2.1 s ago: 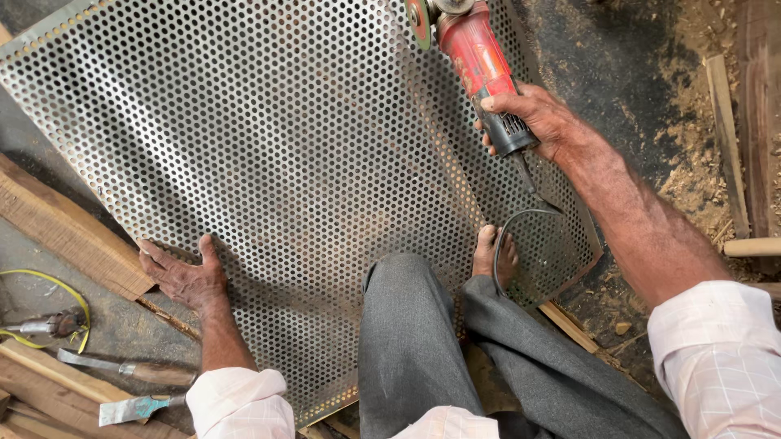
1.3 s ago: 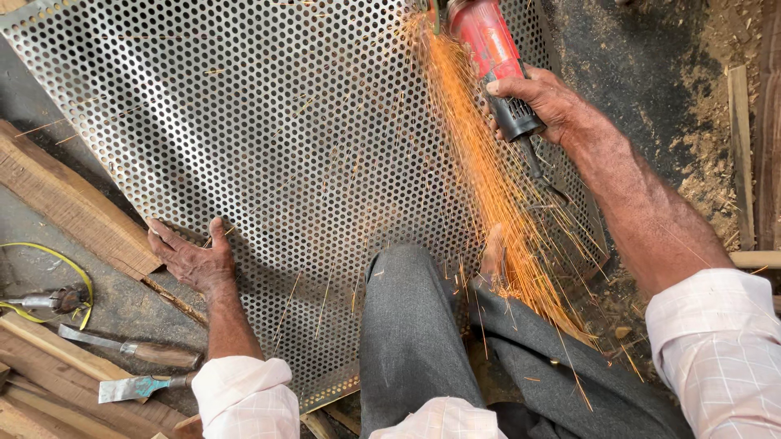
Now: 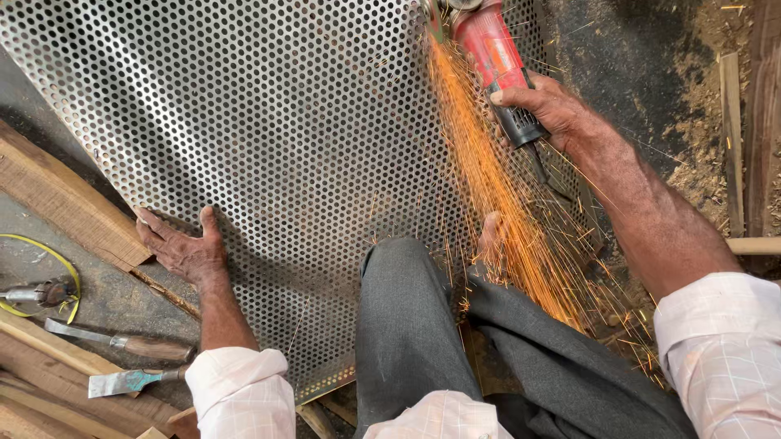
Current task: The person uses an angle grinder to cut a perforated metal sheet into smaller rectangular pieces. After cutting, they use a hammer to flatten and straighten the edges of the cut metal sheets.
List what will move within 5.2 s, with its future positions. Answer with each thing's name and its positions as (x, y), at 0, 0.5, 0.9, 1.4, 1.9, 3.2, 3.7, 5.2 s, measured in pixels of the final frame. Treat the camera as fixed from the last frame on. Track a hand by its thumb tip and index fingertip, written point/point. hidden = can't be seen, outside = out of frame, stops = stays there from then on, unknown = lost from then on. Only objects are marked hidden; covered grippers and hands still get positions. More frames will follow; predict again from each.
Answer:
red angle grinder: (493, 59) (497, 63) (497, 67) (513, 60) (698, 84) (504, 37) (496, 35) (501, 53)
left hand: (211, 206)/(139, 212) (209, 205)/(137, 207) (208, 202)/(135, 205) (204, 201)/(132, 209) (200, 188)/(128, 194) (209, 194)/(138, 204) (213, 197)/(143, 203) (216, 196)/(147, 201)
right hand: (498, 99)/(497, 82) (500, 107)/(500, 88) (502, 110)/(502, 94) (518, 106)/(513, 93) (687, 145)/(683, 123) (511, 77)/(500, 79) (506, 70)/(500, 69) (509, 92)/(504, 78)

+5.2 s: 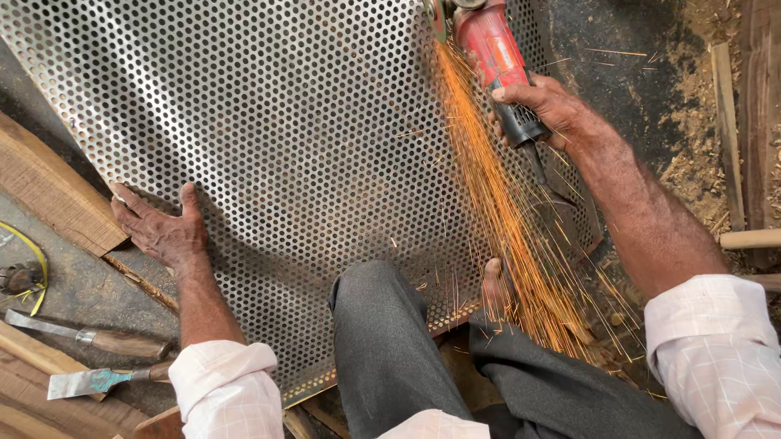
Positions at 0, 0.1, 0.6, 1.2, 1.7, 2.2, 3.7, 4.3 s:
red angle grinder: (494, 59) (495, 60) (496, 69) (566, 105) (529, 90) (485, 70) (490, 84) (494, 97)
left hand: (192, 186)/(114, 186) (191, 186)/(114, 185) (188, 184)/(107, 185) (176, 164)/(97, 167) (174, 167)/(93, 169) (177, 176)/(97, 176) stops
right hand: (501, 96)/(496, 84) (500, 98)/(496, 89) (500, 108)/(495, 99) (569, 145)/(558, 137) (532, 130)/(523, 122) (490, 102)/(487, 103) (494, 118)/(493, 111) (498, 132)/(498, 126)

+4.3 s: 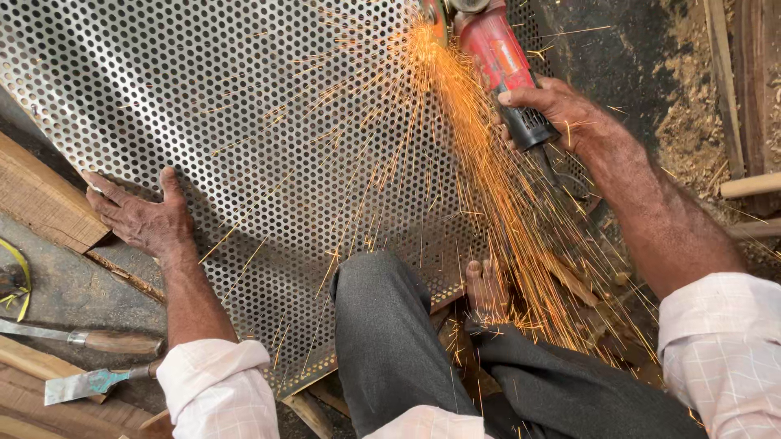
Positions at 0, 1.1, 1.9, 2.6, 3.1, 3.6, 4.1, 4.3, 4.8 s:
red angle grinder: (499, 61) (494, 71) (486, 73) (487, 81) (489, 89) (496, 101) (499, 104) stops
left hand: (171, 175)/(88, 178) (163, 183)/(81, 189) (166, 188)/(78, 192) (163, 183)/(78, 190) (170, 184)/(82, 191) (168, 179)/(87, 188) stops
right hand: (505, 99)/(504, 92) (503, 110)/(497, 104) (496, 115)/(495, 103) (497, 125)/(498, 101) (502, 129)/(501, 109) (508, 140)/(502, 122) (510, 146)/(510, 126) (513, 151)/(511, 126) (513, 153)/(513, 128)

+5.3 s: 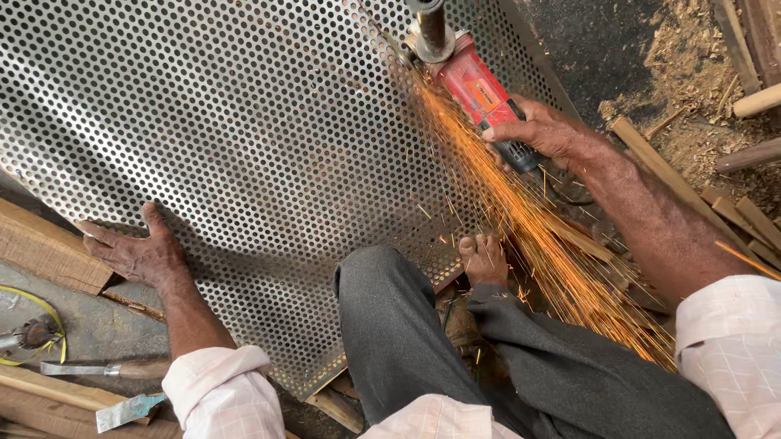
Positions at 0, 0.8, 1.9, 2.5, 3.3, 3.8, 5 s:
red angle grinder: (473, 90) (533, 116) (492, 84) (497, 86) (502, 101) (503, 102) (571, 135)
left hand: (153, 206)/(78, 226) (152, 191)/(88, 200) (255, 227)/(195, 215) (257, 228)/(198, 214) (257, 225)/(196, 212) (254, 221)/(193, 209) (464, 281)/(443, 225)
right hand: (493, 136)/(492, 111) (543, 168)/(538, 151) (509, 119)/(498, 102) (508, 121)/(498, 102) (517, 139)/(512, 115) (521, 143)/(514, 130) (595, 183)/(573, 172)

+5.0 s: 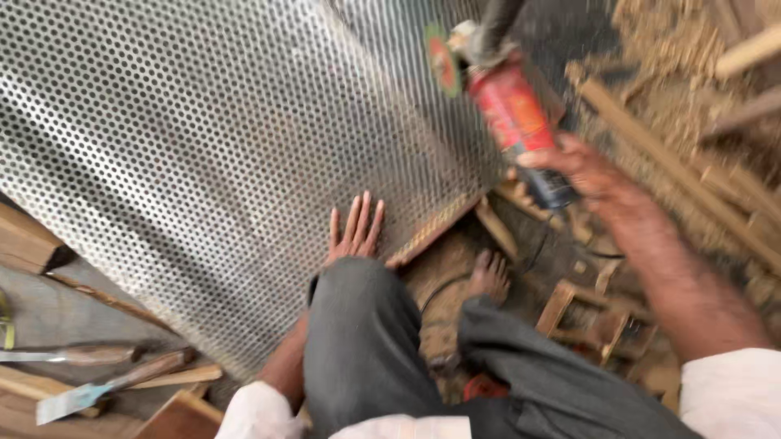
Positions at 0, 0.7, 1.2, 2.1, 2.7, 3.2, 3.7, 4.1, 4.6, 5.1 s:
red angle grinder: (508, 107) (464, 71) (468, 78) (468, 99) (524, 105) (491, 92) (480, 79) (483, 84) (485, 95) (489, 99)
left hand: (406, 267)/(382, 208) (419, 272)/(397, 215) (420, 268)/(396, 213) (415, 268)/(391, 214) (418, 260)/(393, 207) (430, 267)/(405, 212) (430, 263)/(406, 209) (429, 262)/(405, 209) stops
right hand: (530, 162)/(515, 148) (488, 116)/(478, 98) (484, 125)/(476, 104) (488, 149)/(484, 131) (545, 156)/(528, 143) (512, 132)/(502, 117) (501, 116)/(491, 103) (502, 124)/(503, 110) (507, 133)/(504, 119) (508, 140)/(504, 123)

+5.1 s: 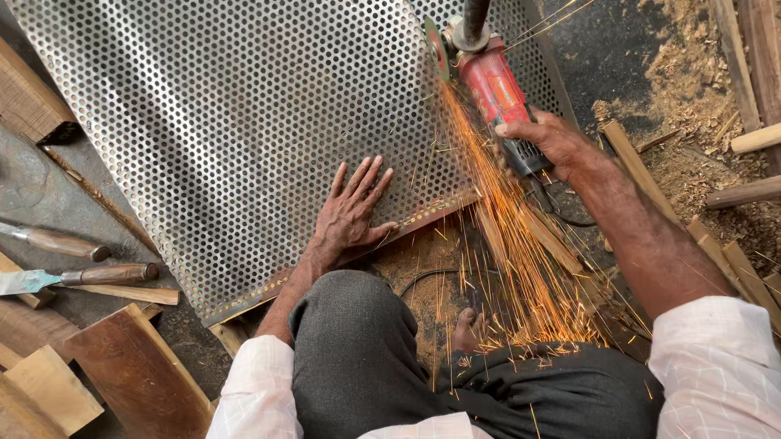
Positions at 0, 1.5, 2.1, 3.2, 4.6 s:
red angle grinder: (493, 90) (492, 93) (491, 108) (507, 124) (501, 116)
right hand: (500, 131)/(500, 120) (504, 136)/(502, 127) (500, 150)/(500, 141) (516, 166)/(510, 152) (511, 157)/(510, 139)

